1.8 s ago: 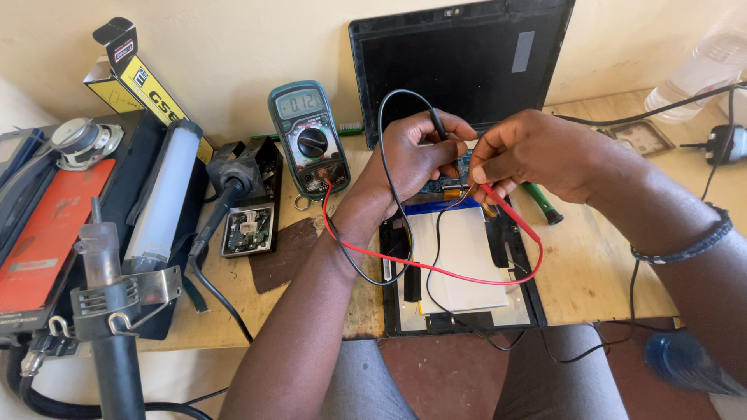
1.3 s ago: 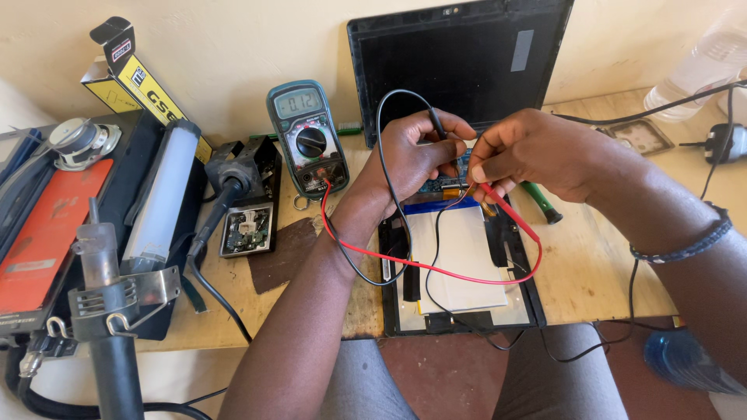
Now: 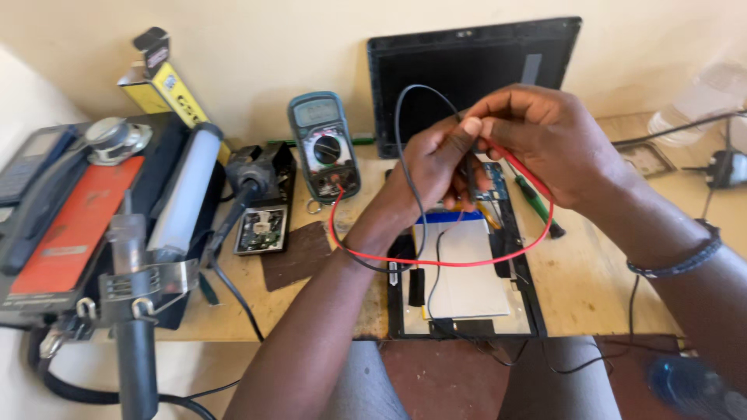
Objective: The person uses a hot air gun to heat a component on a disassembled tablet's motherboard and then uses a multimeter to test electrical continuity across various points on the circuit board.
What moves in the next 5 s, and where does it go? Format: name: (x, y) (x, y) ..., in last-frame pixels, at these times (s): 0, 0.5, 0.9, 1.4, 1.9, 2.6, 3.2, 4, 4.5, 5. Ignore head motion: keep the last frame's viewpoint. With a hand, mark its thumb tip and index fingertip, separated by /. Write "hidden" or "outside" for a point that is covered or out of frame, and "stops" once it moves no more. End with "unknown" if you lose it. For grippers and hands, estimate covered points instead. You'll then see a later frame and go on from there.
red multimeter probe with lead: (521, 168) (479, 119) (343, 173) (329, 268) stops
black multimeter probe with lead: (469, 169) (435, 116) (314, 152) (302, 263) stops
left hand: (475, 115)/(492, 142) (416, 97)/(454, 120) (501, 149)/(492, 149) (502, 152)/(496, 144) (495, 148)/(486, 149) (481, 148)/(470, 149) (347, 105)/(350, 107) (445, 58)/(446, 70) (447, 85)/(445, 92) (445, 80)/(435, 112)
right hand: (477, 122)/(468, 120) (438, 78)/(427, 59) (316, 125)/(319, 120) (331, 179)/(331, 172) (317, 153)/(332, 143) (321, 122)/(326, 126) (463, 80)/(461, 93) (459, 91)/(456, 100) (475, 67)/(467, 73) (488, 35)/(492, 50)

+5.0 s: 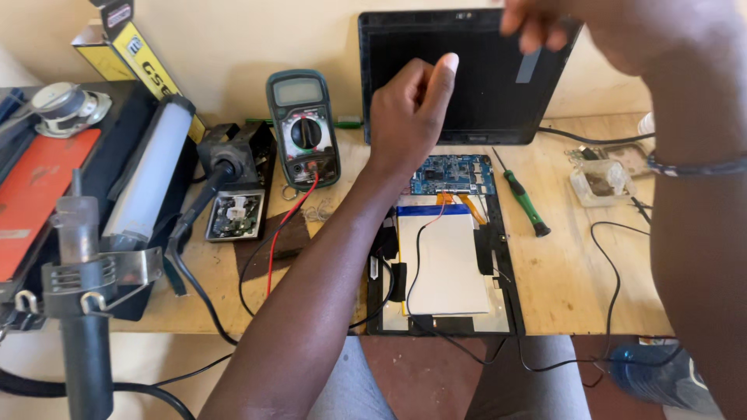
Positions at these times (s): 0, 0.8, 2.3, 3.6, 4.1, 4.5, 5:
left hand: (450, 65)/(436, 100) (442, 172)/(441, 179) (438, 189)/(435, 190) (455, 184)/(449, 189) (451, 156)/(446, 162) (447, 187)/(465, 182) (449, 199)/(448, 194)
right hand: (503, 18)/(506, 36) (468, 168)/(461, 172) (460, 180)/(456, 184) (459, 178)/(456, 182) (469, 134)/(464, 138) stops

